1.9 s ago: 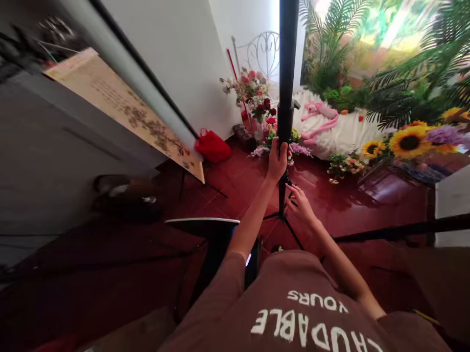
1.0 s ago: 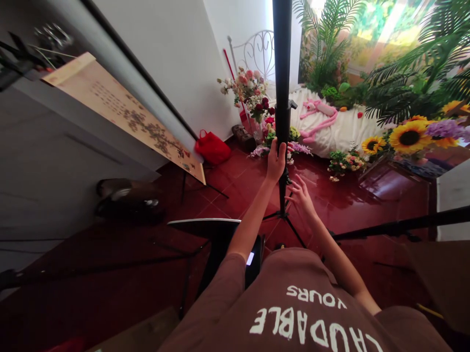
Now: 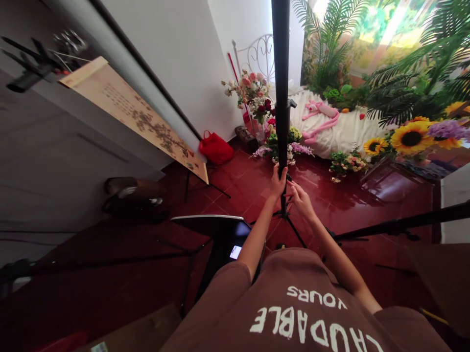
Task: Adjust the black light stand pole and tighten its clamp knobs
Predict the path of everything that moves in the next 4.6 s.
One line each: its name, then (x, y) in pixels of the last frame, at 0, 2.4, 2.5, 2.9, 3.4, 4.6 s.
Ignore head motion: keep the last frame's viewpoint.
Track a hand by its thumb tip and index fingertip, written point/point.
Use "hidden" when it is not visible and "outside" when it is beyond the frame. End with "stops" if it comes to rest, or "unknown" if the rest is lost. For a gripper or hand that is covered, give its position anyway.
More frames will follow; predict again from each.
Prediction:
black light stand pole: (282, 122) (287, 131) stops
black light stand pole: (419, 220) outside outside outside outside outside
left hand: (286, 169)/(283, 165) (415, 224)/(410, 225) (414, 224)/(410, 225) (411, 236)/(407, 215) (404, 232)/(408, 215) (414, 232)/(411, 225)
right hand: (290, 188)/(287, 181) (461, 210)/outside unknown

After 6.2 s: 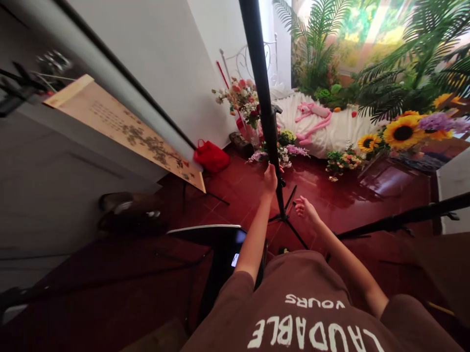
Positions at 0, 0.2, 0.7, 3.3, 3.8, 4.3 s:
black light stand pole: (269, 125) (269, 126) (270, 128) (270, 134) stops

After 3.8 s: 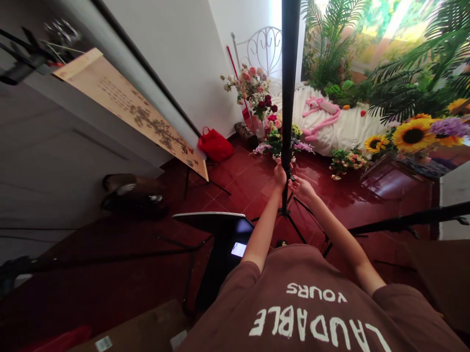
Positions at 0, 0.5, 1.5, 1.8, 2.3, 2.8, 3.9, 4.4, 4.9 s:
black light stand pole: (419, 219) (419, 219) (419, 219) (419, 219) outside outside outside outside outside
left hand: (281, 157)/(292, 164) (280, 156)/(291, 162) (352, 209)/(355, 212) (407, 216)/(406, 213) (413, 221)/(410, 221) (412, 221)/(410, 220) (449, 215)/(445, 206) (457, 217)/(450, 209) (414, 222)/(413, 219)
right hand: (292, 179)/(294, 176) (291, 184)/(292, 179) (370, 242)/(373, 240) (392, 242)/(389, 242) (416, 232)/(413, 231) (416, 236)/(416, 237) (422, 237)/(428, 231) (413, 229)/(412, 223) (410, 232)/(418, 226)

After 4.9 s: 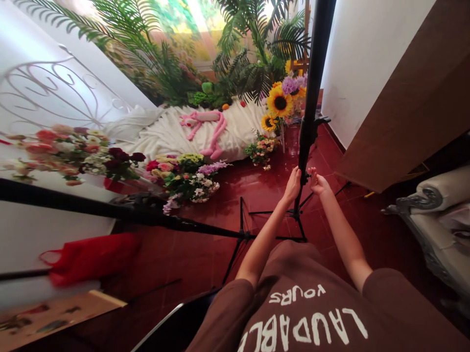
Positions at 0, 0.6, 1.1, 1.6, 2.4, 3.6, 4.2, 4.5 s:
black light stand pole: (73, 203) (73, 203) (48, 192) (73, 194) (69, 192) (59, 204) (66, 205) (74, 198)
black light stand pole: (308, 132) (225, 206) stops
left hand: (300, 172)/(302, 168) (157, 233)/(169, 226) (142, 229)/(162, 217) (144, 229)/(163, 218) (163, 225)/(163, 221) (99, 218)/(112, 206) (134, 218)/(139, 208) (168, 234)/(166, 224)
right hand: (311, 176)/(311, 168) (297, 199)/(299, 196) (240, 212)/(240, 209) (179, 223)/(189, 227) (184, 230)/(186, 230) (188, 224)/(183, 224) (196, 229)/(195, 222) (234, 225)/(239, 221)

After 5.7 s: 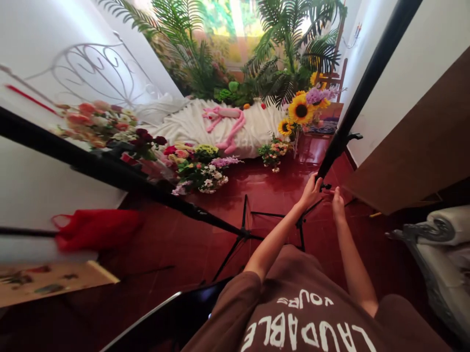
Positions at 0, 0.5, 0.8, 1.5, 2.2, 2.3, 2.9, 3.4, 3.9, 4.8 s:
black light stand pole: (338, 144) (339, 141) (340, 143) (341, 142) (349, 141) (350, 139) (343, 141) (341, 145) (338, 148) (337, 148)
left hand: (321, 179)/(322, 175) (322, 177)/(322, 180) (322, 177)/(322, 180) (322, 177)/(323, 179) (322, 177)/(323, 179) (322, 177)/(322, 178) (323, 184)/(319, 175) (323, 183)/(322, 177) (323, 184)/(321, 178) (308, 191)/(308, 190)
right hand: (334, 185)/(326, 192) (327, 181)/(328, 190) (326, 185)/(327, 189) (329, 190)/(329, 190) (331, 158)/(354, 132) (328, 152)/(354, 122) (317, 173)/(326, 156) (329, 192)/(339, 176) (331, 189)/(332, 179) (330, 183)/(329, 179)

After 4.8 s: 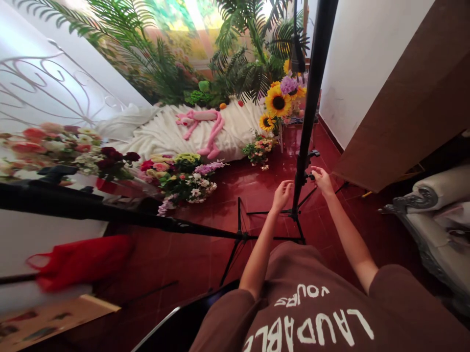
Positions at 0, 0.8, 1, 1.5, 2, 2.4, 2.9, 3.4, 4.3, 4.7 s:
black light stand pole: (62, 202) (62, 202) (63, 202) (61, 201) (60, 201) (48, 203) (45, 207) (66, 197) (62, 201) (79, 196)
black light stand pole: (306, 135) (283, 174) stops
left hand: (291, 183)/(292, 182) (146, 232)/(147, 229) (138, 229)/(161, 217) (138, 229)/(163, 219) (136, 230)/(161, 220) (144, 226)/(163, 218) (143, 229)/(163, 219) (138, 236)/(169, 217) (143, 232)/(170, 219) (140, 234)/(171, 220)
right hand: (312, 171)/(311, 168) (274, 224)/(275, 223) (263, 229)/(264, 229) (182, 227)/(183, 239) (170, 233)/(190, 228) (151, 235)/(161, 228) (42, 233)/outside (129, 237)/(108, 210) (159, 238)/(151, 213) (185, 226)/(183, 224)

